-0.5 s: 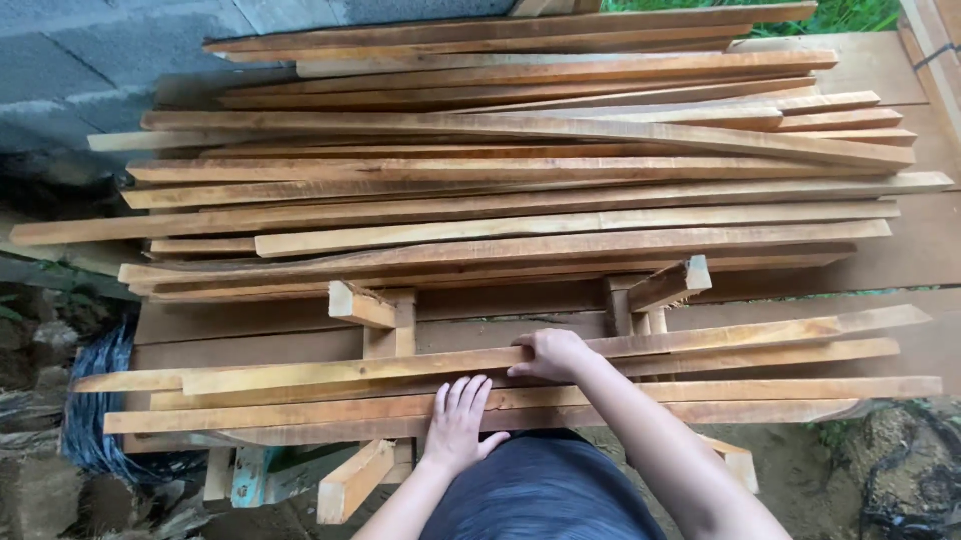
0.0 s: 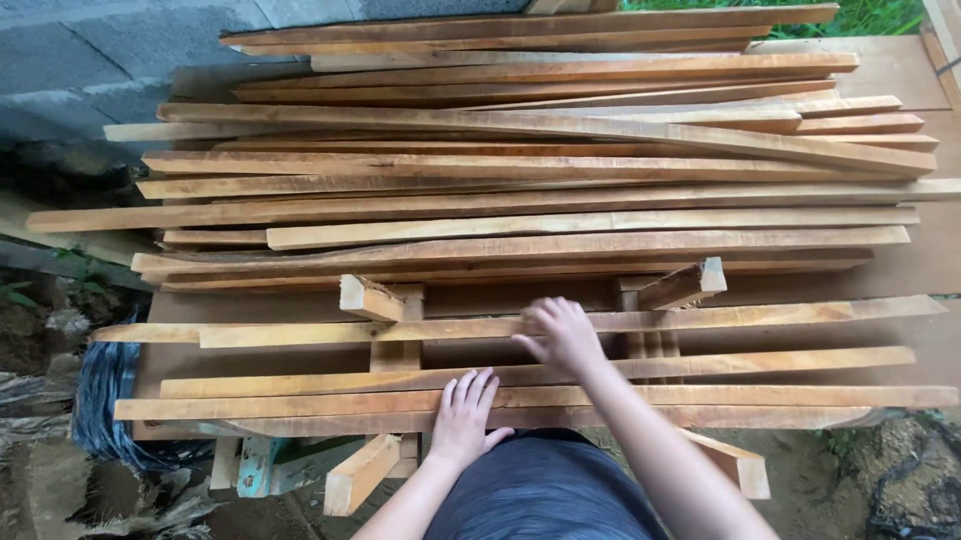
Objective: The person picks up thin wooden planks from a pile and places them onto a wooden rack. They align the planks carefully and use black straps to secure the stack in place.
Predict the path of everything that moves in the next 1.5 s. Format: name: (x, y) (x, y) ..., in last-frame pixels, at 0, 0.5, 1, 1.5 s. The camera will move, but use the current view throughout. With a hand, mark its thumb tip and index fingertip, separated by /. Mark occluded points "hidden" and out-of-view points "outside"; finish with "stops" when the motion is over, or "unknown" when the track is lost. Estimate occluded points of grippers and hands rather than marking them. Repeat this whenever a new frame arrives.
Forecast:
left hand: (512, 432)/(493, 377) (504, 432)/(507, 401) stops
right hand: (517, 346)/(524, 315) (515, 376)/(536, 372) (516, 380)/(534, 360) (512, 387)/(535, 381)

